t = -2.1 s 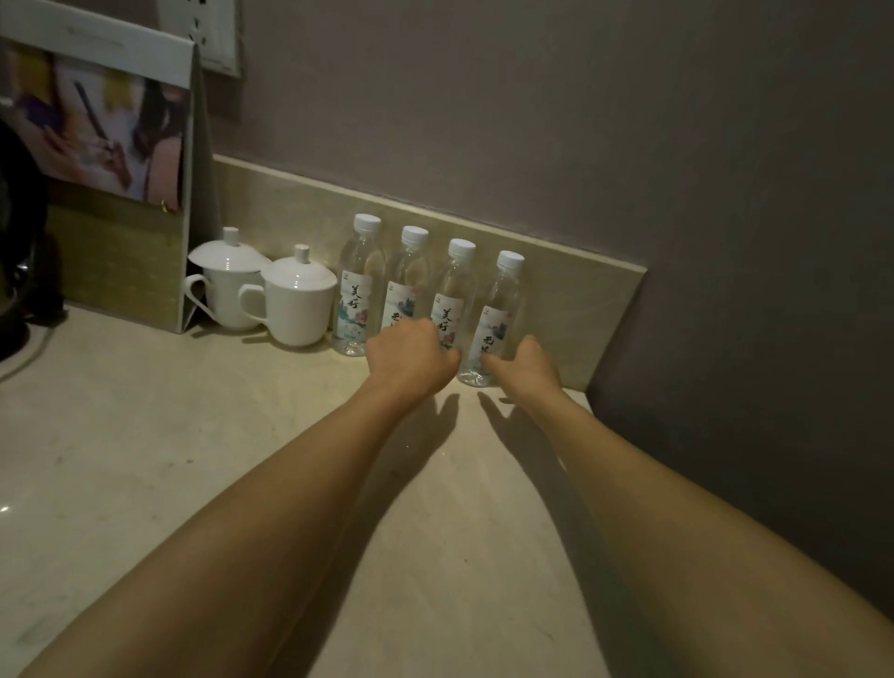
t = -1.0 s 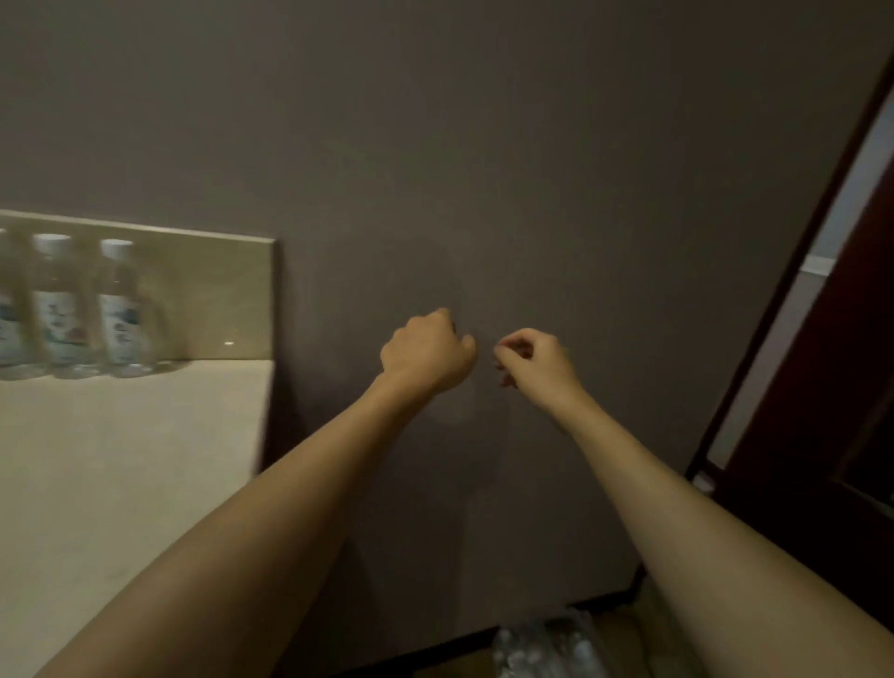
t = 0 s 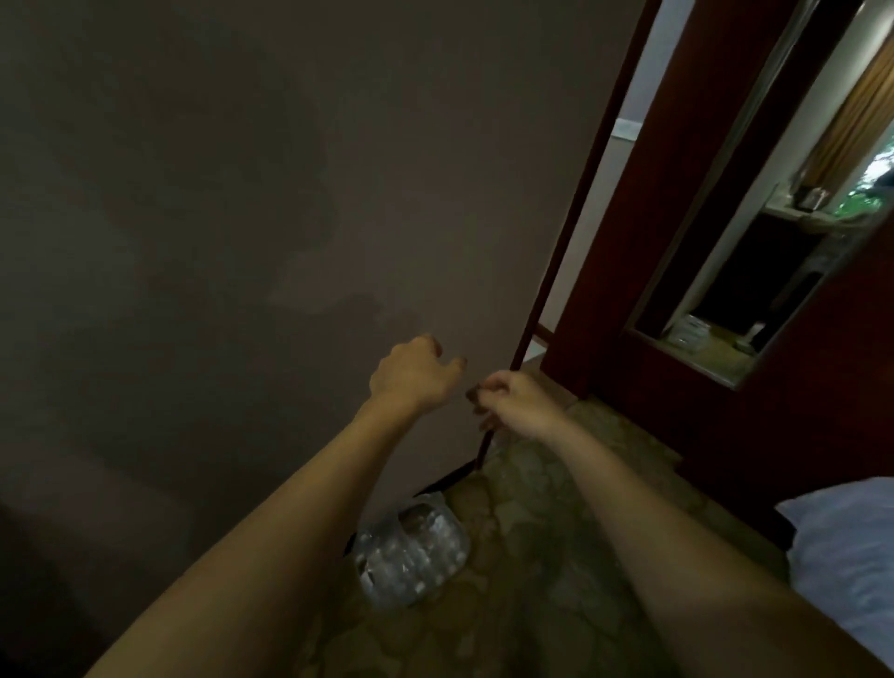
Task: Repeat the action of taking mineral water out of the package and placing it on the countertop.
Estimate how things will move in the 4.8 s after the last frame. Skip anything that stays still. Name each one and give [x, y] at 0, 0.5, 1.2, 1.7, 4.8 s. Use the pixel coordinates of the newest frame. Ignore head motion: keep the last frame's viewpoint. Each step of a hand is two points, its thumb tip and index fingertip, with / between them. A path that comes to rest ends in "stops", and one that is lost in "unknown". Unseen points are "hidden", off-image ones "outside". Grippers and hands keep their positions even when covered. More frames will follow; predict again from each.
left hand: [464, 353]/[438, 350] [429, 432]/[419, 448] [459, 477]/[453, 493] [460, 508]/[461, 519] [415, 519]/[411, 537]
right hand: [471, 391]/[473, 390] [442, 457]/[444, 458] [479, 489]/[476, 489] [464, 502]/[463, 502] [436, 520]/[450, 507]

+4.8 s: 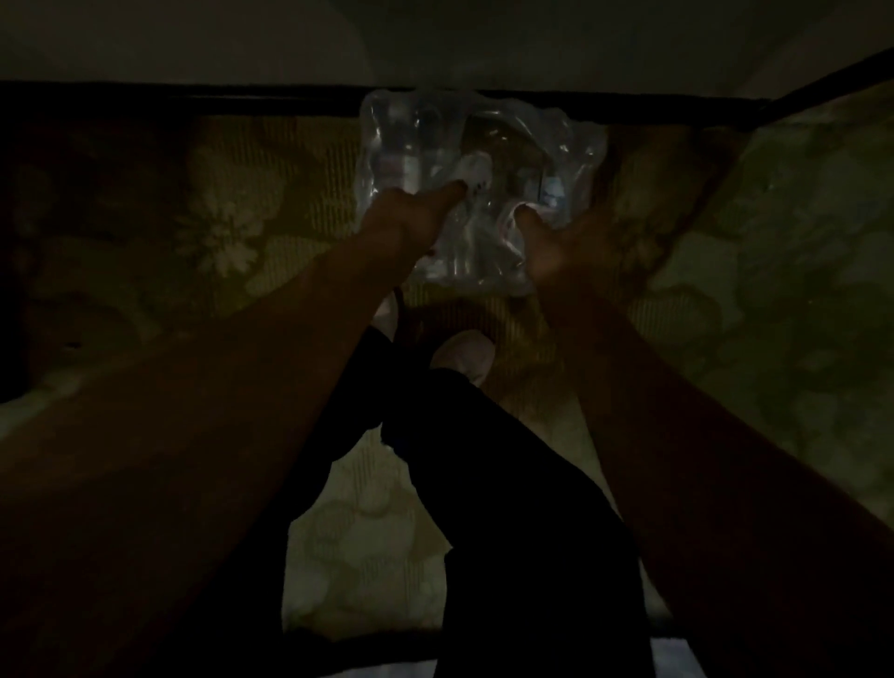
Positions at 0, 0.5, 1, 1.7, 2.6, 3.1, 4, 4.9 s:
clear water bottle with white cap: [458, 210] [468, 372] hidden hidden hidden hidden hidden hidden
clear water bottle with white cap: [527, 235] [535, 366] hidden hidden hidden hidden hidden hidden
left hand: [463, 176]/[439, 203] [531, 300]/[454, 311] unknown
right hand: [518, 213]/[585, 200] [535, 325]/[513, 336] unknown

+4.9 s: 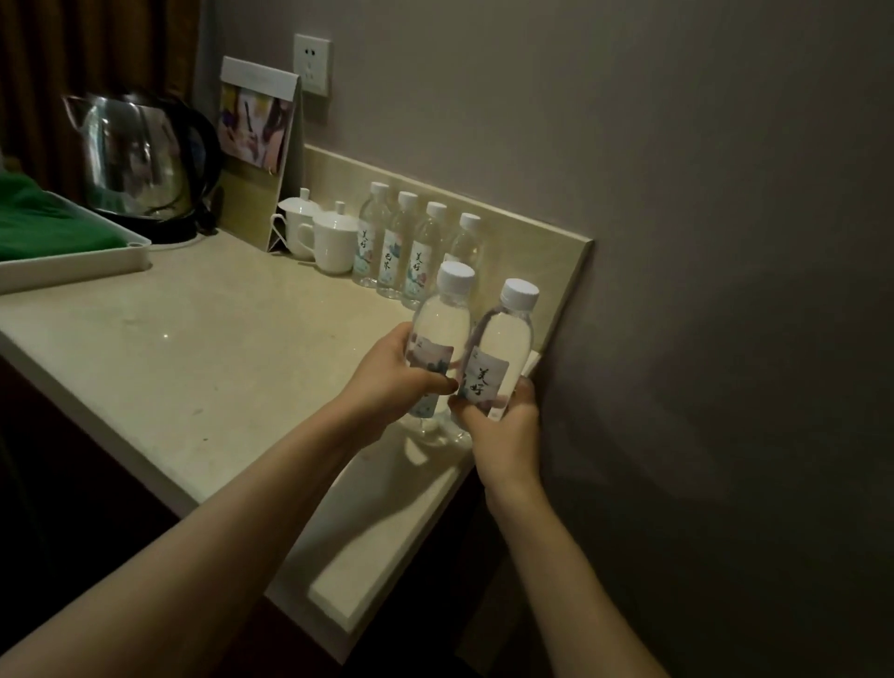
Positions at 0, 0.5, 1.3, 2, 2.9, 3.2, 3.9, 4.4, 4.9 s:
clear water bottle with white cap: [436, 347] [446, 328] [483, 300] [485, 297] [488, 287] stops
clear water bottle with white cap: [493, 363] [496, 344] [524, 319] [525, 312] [527, 302] stops
left hand: [449, 388]/[443, 336] [469, 360]/[451, 318] [496, 329]/[488, 305] [494, 325]/[477, 306] [484, 324]/[464, 313] [487, 319]/[464, 315] [488, 319]/[472, 323] stops
right hand: [451, 398]/[485, 372] [451, 373]/[488, 351] [494, 346]/[524, 329] [494, 335]/[520, 336] [498, 327]/[526, 337] [500, 325]/[526, 338] [498, 330]/[526, 335] [499, 330]/[528, 334] [488, 327]/[532, 338]

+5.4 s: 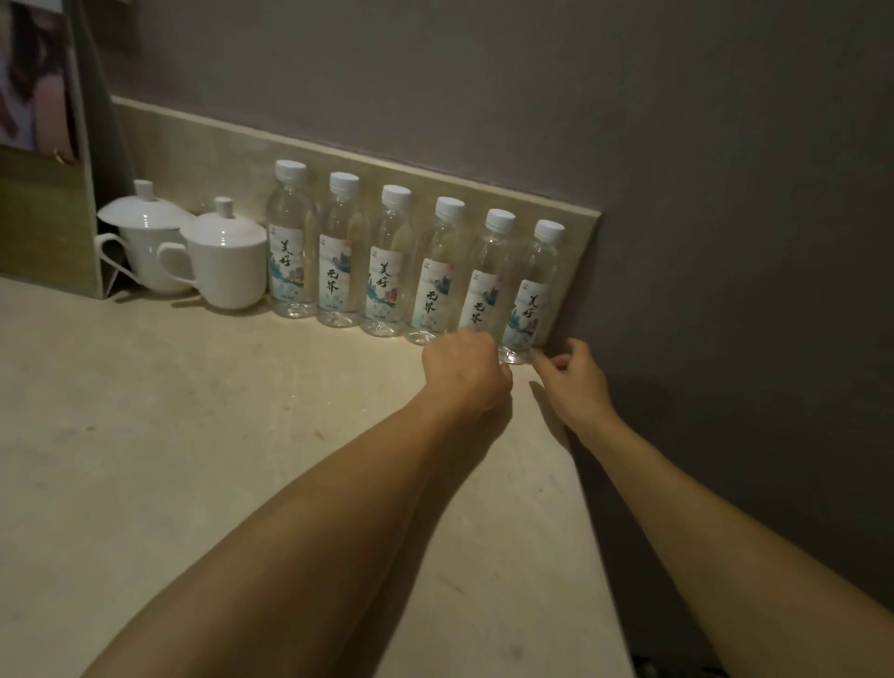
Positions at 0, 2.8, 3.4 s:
left hand: [500, 356]/[476, 348] outside outside
right hand: [534, 351]/[564, 337] outside outside

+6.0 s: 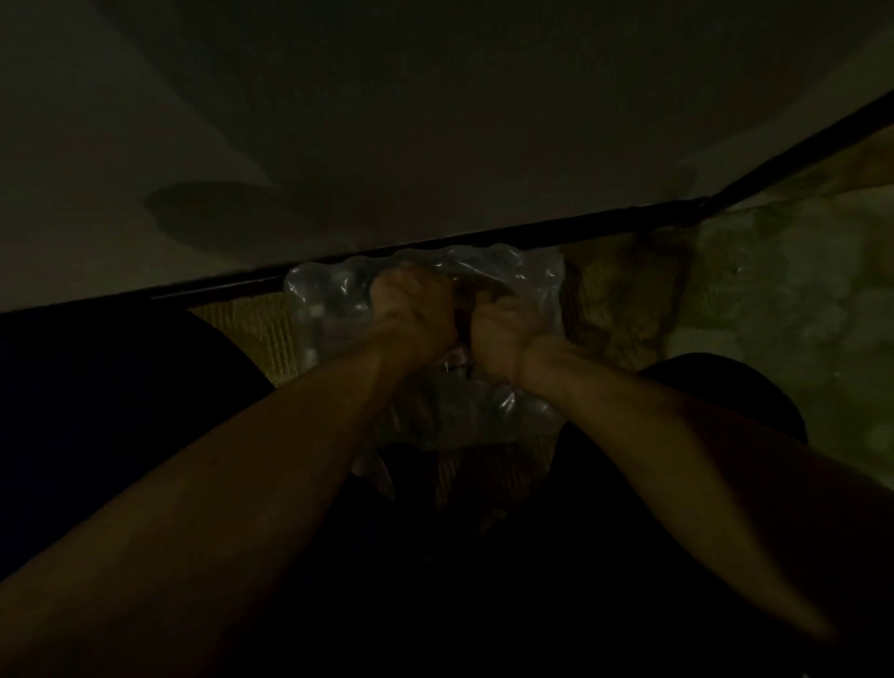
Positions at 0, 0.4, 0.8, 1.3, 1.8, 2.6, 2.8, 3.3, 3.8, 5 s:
clear water bottle with white cap: hidden [401, 344] [357, 569] hidden hidden hidden hidden hidden hidden hidden
clear water bottle with white cap: hidden [525, 326] [663, 513] hidden hidden hidden hidden hidden hidden hidden
left hand: [458, 309]/[443, 301] [429, 296]/[382, 311] [329, 511]/[328, 520] unknown
right hand: [475, 357]/[482, 297] [472, 284]/[520, 271] [627, 445]/[586, 474] unknown

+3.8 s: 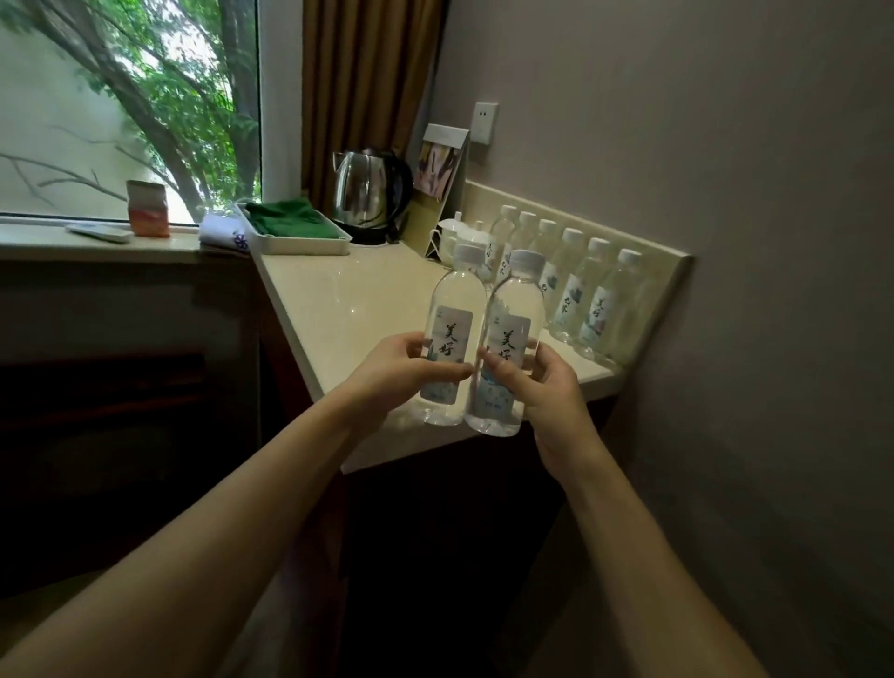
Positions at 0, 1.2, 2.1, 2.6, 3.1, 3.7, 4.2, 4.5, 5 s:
clear water bottle with white cap: [453, 335] [443, 276] [454, 257] [479, 252] [495, 255] stops
clear water bottle with white cap: [507, 344] [464, 284] [475, 268] [499, 262] [509, 263] [513, 264] stops
left hand: [467, 369]/[463, 352] [440, 303]/[442, 284] [451, 277]/[456, 268] [476, 272]/[473, 259] [487, 272]/[487, 261] stops
right hand: [486, 357]/[495, 343] [435, 293]/[471, 287] [452, 274]/[480, 283] [479, 269]/[507, 277] [490, 269]/[510, 280] [495, 271]/[516, 282] [485, 276]/[514, 284] stops

